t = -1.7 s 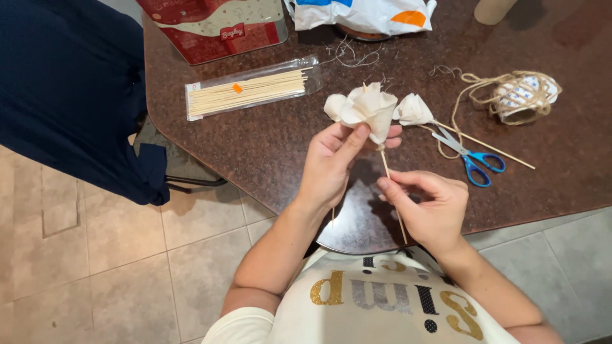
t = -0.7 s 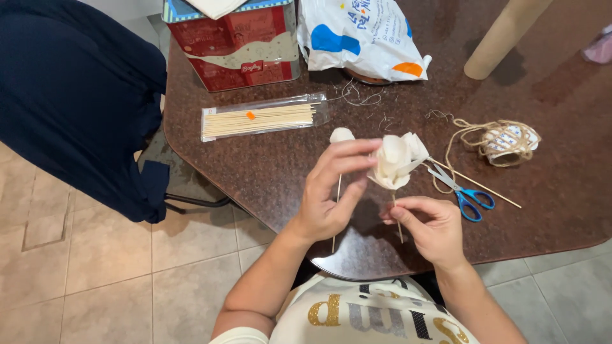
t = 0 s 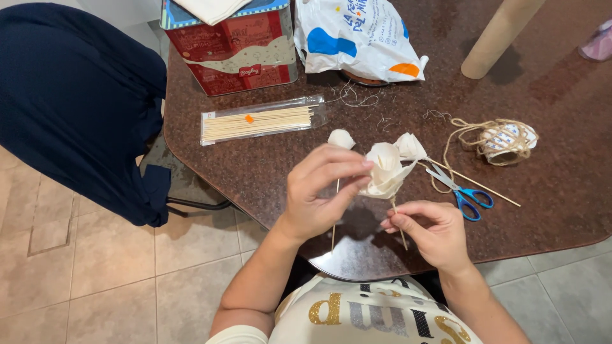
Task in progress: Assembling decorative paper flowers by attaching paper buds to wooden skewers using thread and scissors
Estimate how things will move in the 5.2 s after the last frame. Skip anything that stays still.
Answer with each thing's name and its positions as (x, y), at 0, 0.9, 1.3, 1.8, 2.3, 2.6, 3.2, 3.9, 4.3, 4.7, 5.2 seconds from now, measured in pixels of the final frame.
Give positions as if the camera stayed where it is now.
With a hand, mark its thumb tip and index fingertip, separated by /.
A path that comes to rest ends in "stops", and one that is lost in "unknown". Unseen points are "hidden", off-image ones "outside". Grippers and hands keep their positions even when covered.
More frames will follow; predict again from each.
large white paper flower on a skewer: (385, 174) (393, 159) (390, 160) (580, 128) (562, 126) stops
medium white paper rose on a skewer: (411, 148) (411, 148) (411, 148) (411, 148) (411, 148) (411, 148) (411, 148) (431, 102) (417, 98) (404, 179) (401, 200)
spool of jute twine: (506, 141) (506, 141) (506, 141) (506, 141) (506, 141) (506, 141) (506, 141) (506, 141) (525, 131) (517, 135) (517, 135)
left hand: (368, 177)/(370, 171) (396, 197)/(397, 191) (394, 199)/(390, 186) (339, 180)/(342, 176) (341, 189)/(338, 192) (332, 191)/(331, 196) (333, 197)/(331, 203) (398, 155)/(399, 144) (430, 126)/(421, 110) (397, 212)/(392, 174) (393, 229)/(391, 185)
right hand: (391, 217)/(392, 215) (383, 218)/(384, 214) (387, 216)/(388, 214) (588, 173)/(591, 174) outside (504, 178)/(505, 177) (470, 173)/(470, 166) (455, 124)/(459, 122) (466, 125)/(464, 127) (433, 175)/(435, 170) (421, 205)/(423, 199)

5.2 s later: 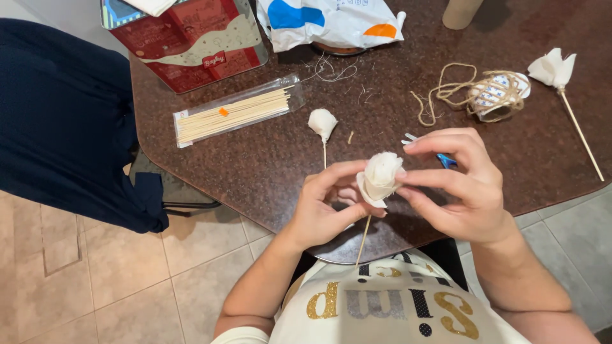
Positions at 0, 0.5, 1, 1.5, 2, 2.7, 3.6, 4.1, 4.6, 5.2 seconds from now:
medium white paper rose on a skewer: (381, 180) (386, 184) (385, 199) (377, 207) (382, 204) (399, 163) (370, 129) (369, 132) (367, 119) (371, 135)
spool of jute twine: (498, 96) (498, 96) (498, 96) (498, 96) (498, 96) (498, 96) (498, 96) (496, 83) (496, 87) (484, 86)
left hand: (378, 210)/(369, 165) (378, 208)/(369, 179) (377, 217)/(359, 167) (348, 199)/(353, 196) (327, 176)/(340, 157) (388, 194)/(393, 148) (380, 179)/(375, 168) (376, 174)/(374, 172) (375, 161)/(374, 157) (385, 174)/(381, 168)
right hand: (401, 183)/(401, 177) (397, 197)/(395, 187) (404, 195)/(402, 192) (418, 212)/(394, 213) (424, 197)/(406, 200) (416, 141)/(414, 132) (376, 207)/(376, 200) (428, 128)/(429, 119) (481, 22)/(479, 39) (384, 163)/(382, 159)

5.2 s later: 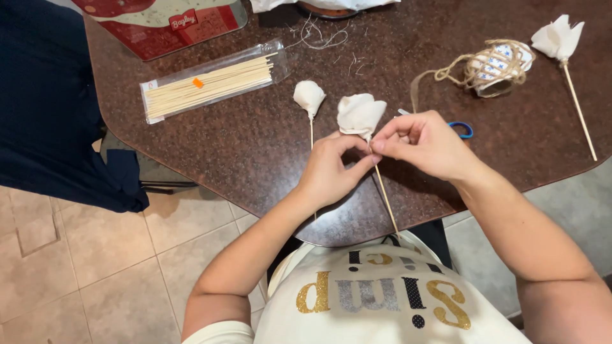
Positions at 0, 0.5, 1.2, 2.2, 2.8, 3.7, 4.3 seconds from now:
medium white paper rose on a skewer: (361, 117) (379, 118) (359, 126) (362, 122) (364, 119) (361, 90) (389, 106)
blue-handled scissors: (449, 129) (449, 129) (449, 129) (449, 129) (449, 129) (500, 153) (419, 168)
left hand: (376, 160)/(372, 153) (360, 161)/(363, 141) (353, 141)/(343, 145) (359, 160)/(344, 137) (344, 146)/(340, 133) (355, 159)/(351, 155) (366, 179)/(365, 175)
right hand: (375, 147)/(373, 143) (376, 145)/(376, 143) (372, 159)/(377, 156) (371, 142)/(373, 140) (379, 143)/(378, 137) (506, 173)/(525, 166) (433, 183)/(466, 174)

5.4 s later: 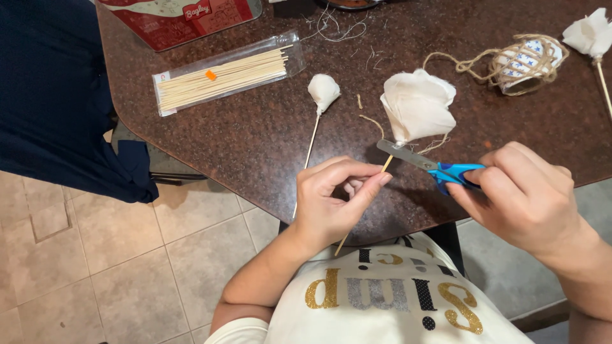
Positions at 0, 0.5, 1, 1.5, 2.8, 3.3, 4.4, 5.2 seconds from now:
medium white paper rose on a skewer: (416, 108) (417, 106) (417, 102) (410, 99) (350, 73) (284, 69) (362, 106) (384, 117)
blue-handled scissors: (436, 169) (429, 164) (425, 161) (419, 158) (449, 130) (396, 169) (401, 86) (401, 86)
left hand: (387, 177)/(381, 175) (382, 169)/(378, 169) (378, 166)/(374, 166) (374, 163)/(371, 162) (347, 137)/(346, 140) (299, 140)/(299, 133) (372, 160)/(371, 158) (372, 156)/(373, 157)
right hand: (450, 173)/(479, 179) (438, 174)/(478, 175) (432, 173)/(473, 171) (426, 169)/(463, 165) (440, 143)/(467, 144) (401, 190)/(379, 206) (395, 136)/(401, 135) (388, 150)/(391, 142)

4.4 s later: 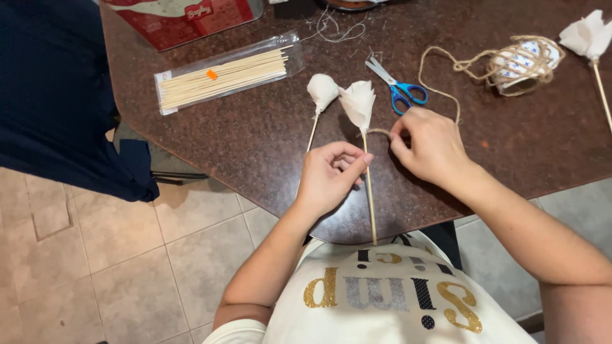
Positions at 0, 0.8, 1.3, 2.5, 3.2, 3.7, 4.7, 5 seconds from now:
medium white paper rose on a skewer: (359, 106) (381, 117) (379, 114) (399, 134) (402, 142) (409, 142) (412, 139) (418, 131)
left hand: (368, 159)/(367, 158) (368, 155)/(369, 156) (370, 138)/(365, 130) (378, 160)/(378, 143) (375, 145)/(366, 145) (388, 160)/(388, 160) (389, 152)/(392, 146) (400, 156)/(403, 152)
right hand: (392, 136)/(398, 135) (384, 150)/(387, 142) (377, 161)/(382, 138) (396, 155)/(395, 155) (399, 167)/(391, 160) (409, 175)/(411, 174) (412, 168)/(413, 168) (418, 151)/(418, 150)

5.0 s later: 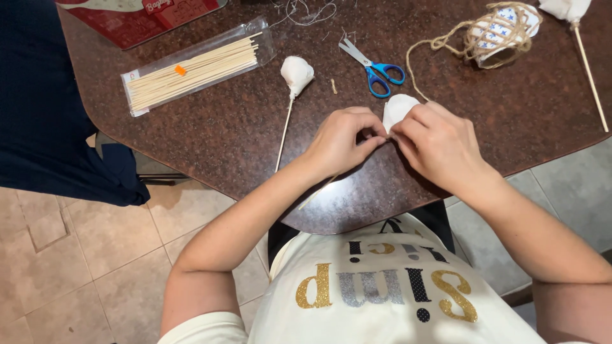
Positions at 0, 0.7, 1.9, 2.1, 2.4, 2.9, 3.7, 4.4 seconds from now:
medium white paper rose on a skewer: (398, 113) (398, 109) (396, 110) (395, 110) (398, 108) (399, 107) (394, 98) (391, 99)
left hand: (381, 140)/(383, 136) (389, 141)/(392, 135) (391, 137)/(392, 132) (392, 139)/(393, 135) (389, 137)/(390, 133) (387, 137)/(385, 131) (382, 122)/(383, 121) (393, 140)/(384, 123)
right hand: (399, 134)/(399, 132) (405, 133)/(414, 122) (398, 137)/(401, 140) (391, 153)/(401, 143) (400, 138)/(400, 137) (395, 141)/(399, 140) (409, 132)/(417, 125) (387, 161)/(386, 154)

